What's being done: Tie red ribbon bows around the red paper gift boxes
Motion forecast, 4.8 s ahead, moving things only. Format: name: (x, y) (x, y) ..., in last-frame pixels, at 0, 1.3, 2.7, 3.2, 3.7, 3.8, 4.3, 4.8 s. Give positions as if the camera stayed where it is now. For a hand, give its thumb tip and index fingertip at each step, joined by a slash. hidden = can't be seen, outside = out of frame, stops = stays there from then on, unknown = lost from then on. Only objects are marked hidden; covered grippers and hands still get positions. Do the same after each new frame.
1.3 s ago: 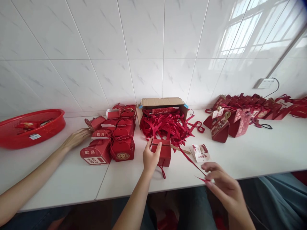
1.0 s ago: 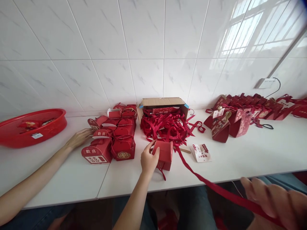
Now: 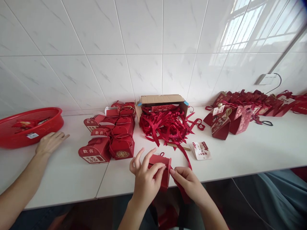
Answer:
red satin ribbon: hidden hidden (166, 141) (171, 142) (178, 186) (174, 194) (173, 189) (185, 187)
right hand: (171, 169)/(181, 183) (192, 191)/(194, 195) (166, 142)/(163, 140) (170, 144)/(171, 146) (178, 223)/(178, 217) (176, 224)/(174, 216) (174, 203)/(172, 206) (177, 172)/(184, 184)

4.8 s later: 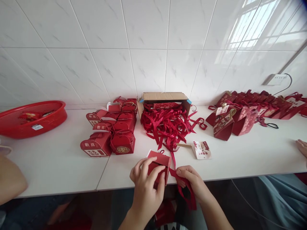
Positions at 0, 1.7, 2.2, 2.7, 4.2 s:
red gift box with printed flaps: (159, 166) (157, 170) (155, 175) (157, 177) (159, 175)
red satin ribbon: (183, 185) hidden (173, 186) (175, 185) (180, 159)
left hand: (160, 172)/(165, 169) (143, 168)/(145, 165) (143, 170)/(142, 161) (144, 164)/(144, 171) (115, 154)/(122, 151)

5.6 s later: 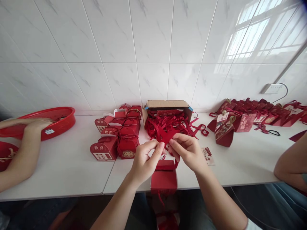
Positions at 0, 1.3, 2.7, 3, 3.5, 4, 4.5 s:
red satin ribbon: (166, 138) (164, 169) (164, 170) (165, 172) (166, 173) (166, 168) (169, 169)
left hand: (164, 143)/(165, 155) (122, 185)/(126, 180) (161, 174)/(150, 180) (157, 173)/(145, 183) (150, 184)/(147, 186) (161, 172)/(167, 165) (163, 172)/(171, 170)
right hand: (170, 141)/(166, 143) (200, 174)/(198, 182) (172, 166)/(181, 173) (177, 168)/(186, 173) (181, 169)/(179, 174) (165, 169)/(165, 174) (171, 174)/(170, 175)

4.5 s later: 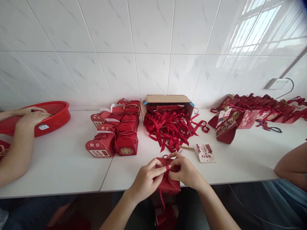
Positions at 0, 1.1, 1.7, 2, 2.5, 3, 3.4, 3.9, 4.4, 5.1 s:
red gift box with printed flaps: (168, 178) (167, 177) (167, 180) (166, 179) (165, 179) (165, 178) (167, 178) (212, 160) (258, 142) (258, 142)
red satin ribbon: (168, 168) (166, 171) (166, 173) (164, 172) (164, 172) (163, 172) (165, 172) (213, 151) (262, 133) (262, 133)
left hand: (162, 172)/(170, 169) (155, 171)/(156, 173) (156, 169)/(153, 168) (153, 173)/(152, 169) (160, 171)/(161, 163) (153, 162)/(155, 165) (148, 159)/(153, 155) (145, 160)/(147, 157) (147, 161)/(146, 158) (135, 150)/(110, 145)
right hand: (170, 174)/(170, 174) (177, 169)/(176, 172) (179, 177)/(179, 177) (178, 176)/(178, 177) (176, 177)/(179, 179) (175, 178)/(178, 183) (176, 202)/(177, 156) (214, 170)/(227, 152) (215, 160)/(221, 156) (216, 161)/(220, 156)

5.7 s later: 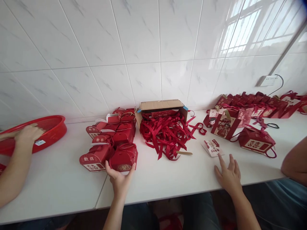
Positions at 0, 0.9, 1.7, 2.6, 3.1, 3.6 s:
red gift box with gold emblem: (123, 158) (152, 176) (155, 175) (157, 172) stops
red satin ribbon: hidden hidden hidden (181, 144) (190, 128) (207, 195)
left hand: (135, 164)/(106, 161) (147, 191)/(139, 178) (144, 188)/(144, 180) (145, 189)/(143, 181) (145, 188)/(142, 181) (140, 184)/(136, 174)
right hand: (216, 166)/(219, 156) (174, 133)/(175, 136) (149, 166)/(153, 168) (181, 143)/(185, 146) (200, 127)/(189, 130) (213, 155)/(209, 144)

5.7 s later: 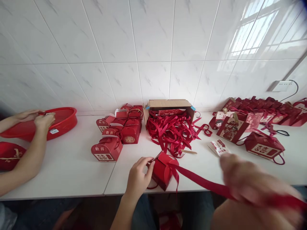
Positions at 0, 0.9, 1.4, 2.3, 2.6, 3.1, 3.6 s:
red satin ribbon: (209, 185) (177, 185) (142, 164) (179, 165) (177, 162) (177, 161) (179, 156)
left hand: (152, 163)/(154, 160) (153, 159)/(155, 156) (102, 162)/(99, 161) (136, 149)/(139, 148) (134, 155)/(137, 153) (130, 157)/(132, 156) (143, 140)/(146, 134)
right hand: (254, 194)/(229, 195) (157, 160)/(162, 168) (185, 171)/(182, 180) (197, 161)/(193, 158) (201, 161)/(198, 161) (202, 160)/(199, 158) (190, 143)/(186, 140)

